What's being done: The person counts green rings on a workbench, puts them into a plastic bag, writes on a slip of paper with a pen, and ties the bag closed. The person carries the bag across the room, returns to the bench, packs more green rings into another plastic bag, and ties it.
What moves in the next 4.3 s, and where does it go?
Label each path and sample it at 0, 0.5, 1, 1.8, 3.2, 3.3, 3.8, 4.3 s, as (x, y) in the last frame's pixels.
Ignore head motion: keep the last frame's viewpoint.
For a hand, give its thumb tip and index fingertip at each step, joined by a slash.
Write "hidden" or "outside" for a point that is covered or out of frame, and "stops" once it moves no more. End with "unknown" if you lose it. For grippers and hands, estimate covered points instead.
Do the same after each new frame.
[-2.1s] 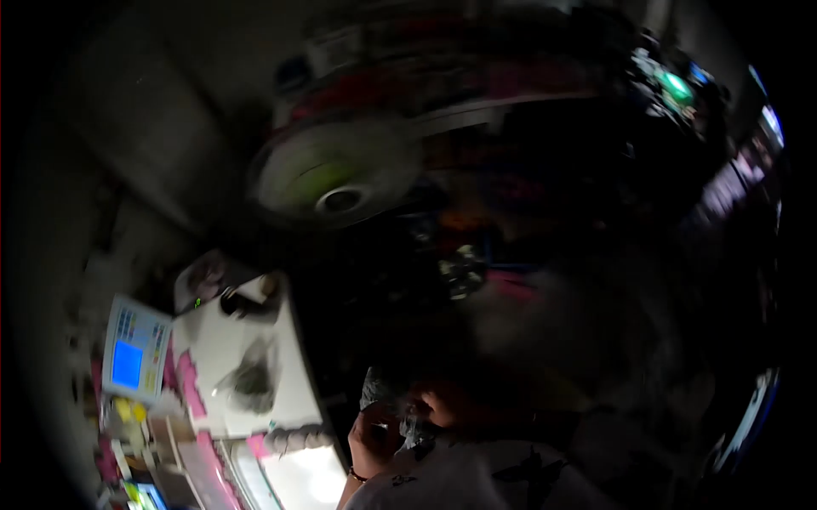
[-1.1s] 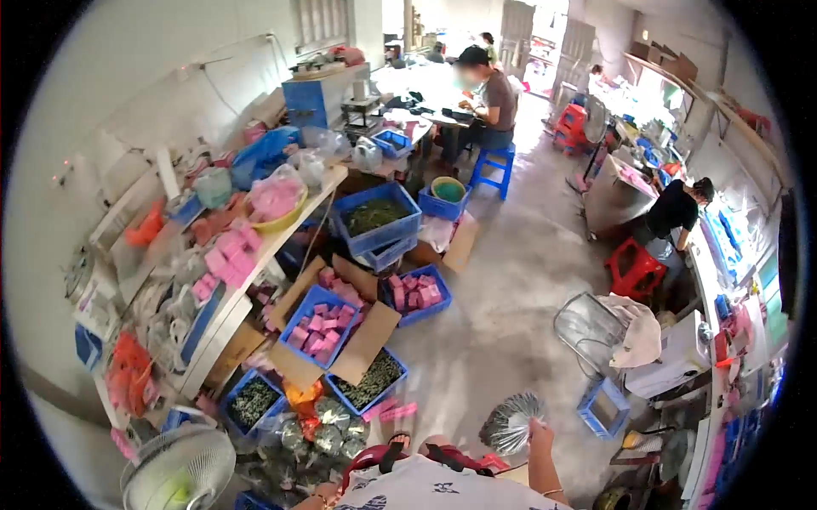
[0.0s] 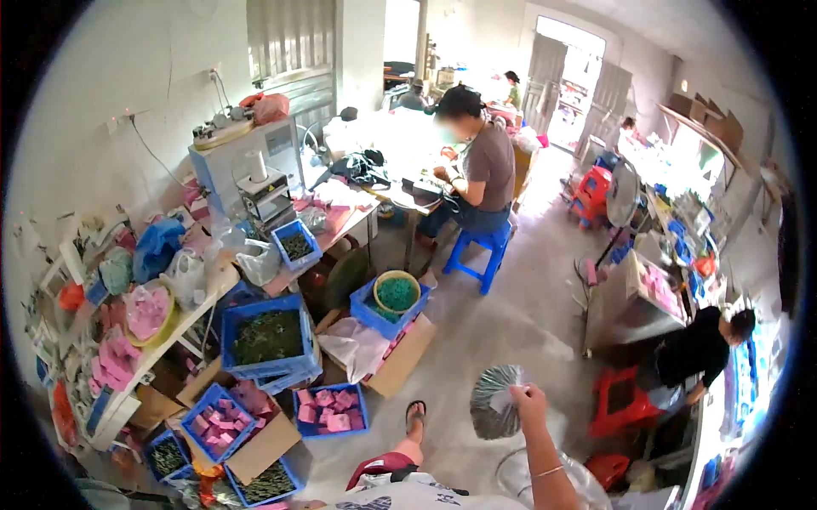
large tied plastic bag of green rings: (497, 403) (443, 213) (379, 179) (367, 167) hidden hidden hidden hidden
left hand: (333, 499)/(331, 503) (366, 419)/(365, 425) (442, 388)/(446, 393) (508, 384)/(512, 385) outside outside unknown
right hand: (514, 389)/(516, 393) (449, 212)/(454, 217) (374, 168)/(381, 172) (383, 213)/(380, 211) outside outside outside unknown

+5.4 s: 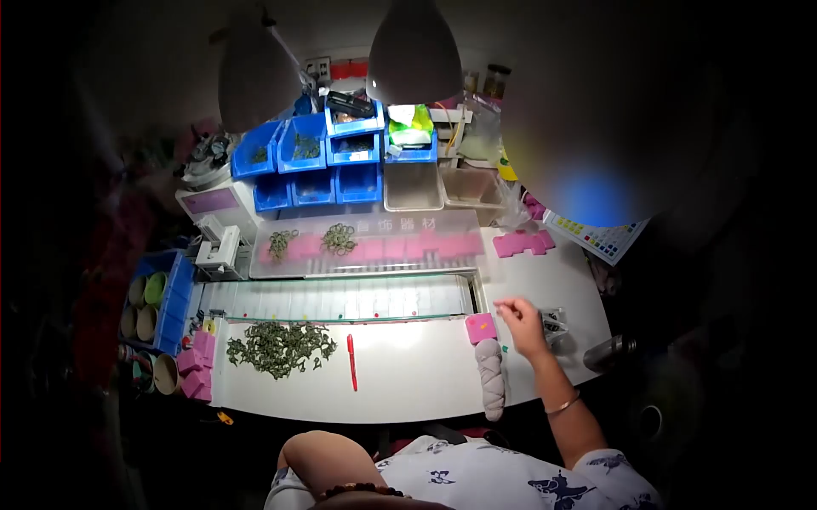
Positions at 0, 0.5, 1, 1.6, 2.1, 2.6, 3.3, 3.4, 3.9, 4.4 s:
clear plastic packing bag: hidden hidden (408, 137) (378, 225) (366, 323) (372, 340) (386, 351) (377, 343) (365, 326) (370, 341)

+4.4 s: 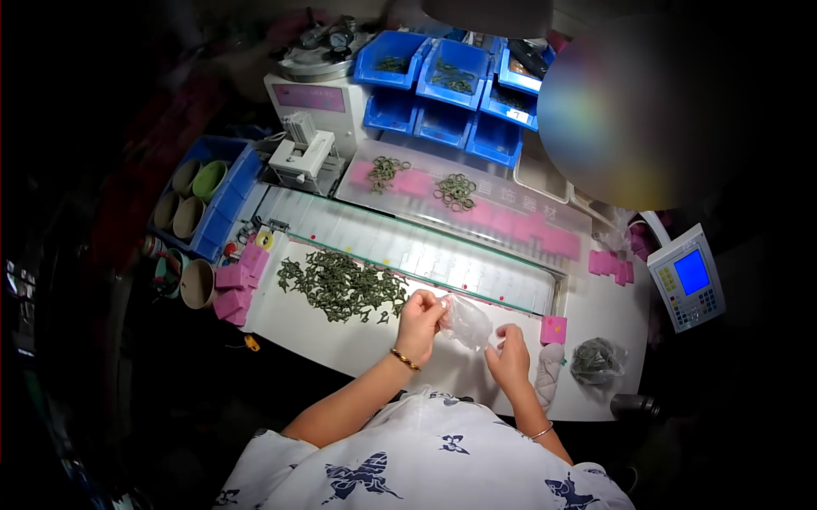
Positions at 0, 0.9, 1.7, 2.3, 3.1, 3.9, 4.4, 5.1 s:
clear plastic packing bag: (467, 324) (439, 298) (420, 274) (419, 263) (444, 288) (426, 290) (451, 301) (456, 311)
pile of green rings: (342, 284) (342, 284) (361, 290) (358, 292) (354, 292) (346, 293) (347, 294) (344, 302)
left hand: (447, 302)/(434, 305) (455, 329)/(440, 330) (354, 279)/(338, 257) (342, 262)/(339, 260) (432, 271)/(436, 271) (395, 292)/(380, 257) (391, 294)/(392, 285) (445, 295)/(449, 297)
right hand: (490, 346)/(501, 333) (484, 308)/(479, 297) (453, 244)/(450, 253) (434, 271)/(449, 264) (457, 296)/(468, 297) (455, 287)/(452, 289) (488, 287)/(481, 285) (471, 304)/(470, 295)

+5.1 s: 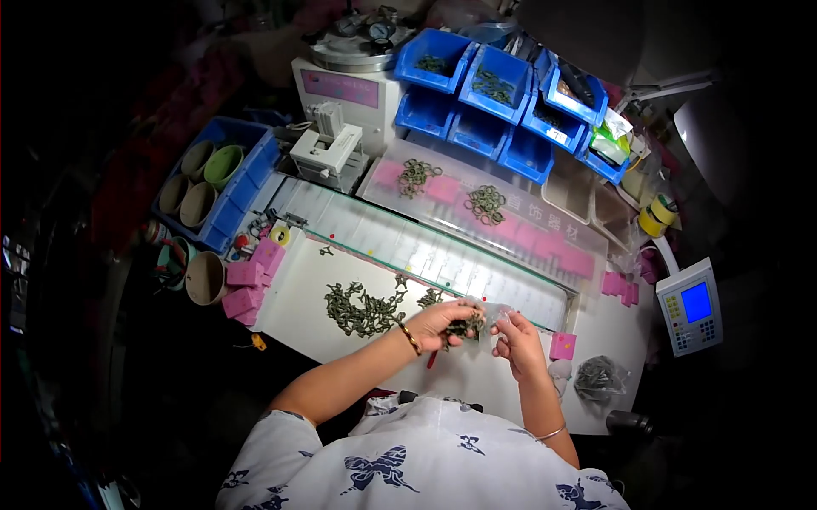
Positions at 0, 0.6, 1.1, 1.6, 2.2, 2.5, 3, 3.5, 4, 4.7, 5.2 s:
clear plastic packing bag: (483, 326) (495, 320) (500, 316) (494, 321) (486, 323) (488, 327) (481, 329) (494, 339) (487, 330) stops
pile of green rings: (366, 310) (366, 310) (370, 310) (362, 299) (385, 292) (389, 283) (386, 274) (493, 341) (490, 332) (483, 334) (482, 333)
left hand: (476, 312)/(479, 313) (487, 304)/(493, 297) (442, 331)/(452, 312) (396, 310)/(393, 288) (397, 312)/(392, 281) (385, 289)/(385, 275) (395, 272)/(395, 266) (510, 330)/(508, 332) (427, 276)/(423, 265) (355, 267)/(338, 250) (392, 306)/(395, 296)
right hand: (500, 322)/(497, 311) (528, 322)/(527, 305) (547, 319)/(551, 304) (529, 324)/(531, 310) (519, 324)/(520, 312) (519, 330)/(519, 321) (517, 325)/(514, 314) (516, 336)/(517, 326) (527, 333)/(528, 321) (517, 332)/(519, 321) (516, 331)/(517, 322)

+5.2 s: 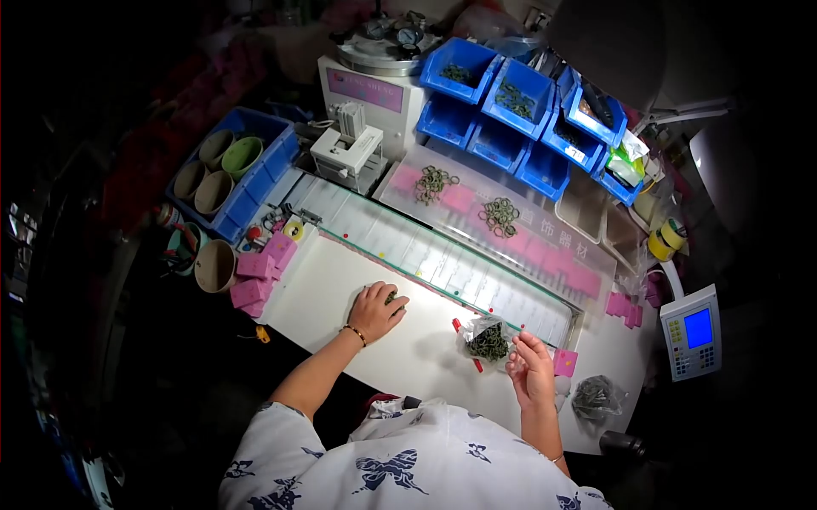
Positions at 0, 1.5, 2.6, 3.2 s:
clear plastic packing bag: (488, 342) (493, 344) (502, 351) (497, 355)
pile of green rings: (488, 343) (493, 346) (502, 352) (496, 356)
left hand: (400, 310)/(404, 300) (401, 303)/(391, 281) (502, 354)/(507, 342) (461, 317)/(464, 310)
right hand: (520, 344)/(522, 335) (530, 346)/(531, 338) (531, 356)/(532, 347) (536, 362)/(536, 353)

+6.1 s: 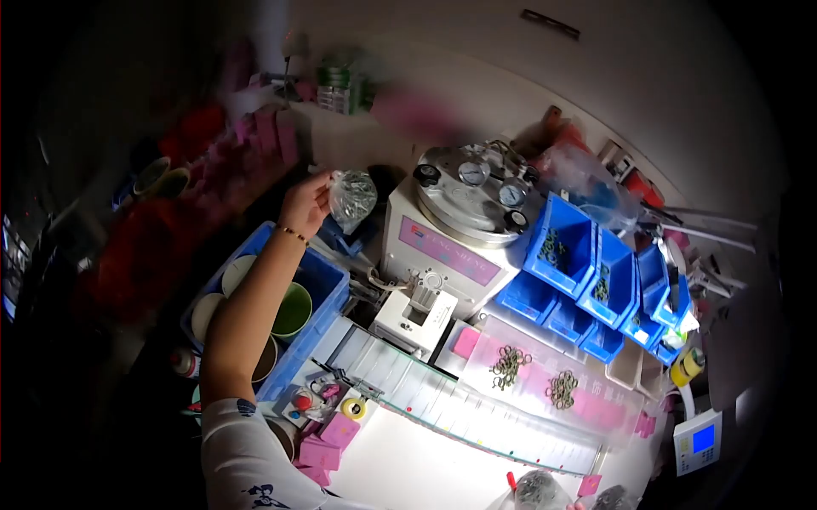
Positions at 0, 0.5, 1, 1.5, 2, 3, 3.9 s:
clear plastic packing bag: (539, 491) (546, 498) outside outside outside outside outside
small knotted bag of green rings: (352, 200) (544, 453) outside outside outside hidden hidden
pile of green rings: (539, 493) (547, 499) outside outside hidden hidden hidden
left hand: (324, 174)/(329, 173) (548, 418)/(549, 417) (580, 499)/(579, 497) outside/(573, 508) outside outside outside
right hand: (571, 507)/(572, 506) (580, 505)/(583, 500) outside outside outside outside outside

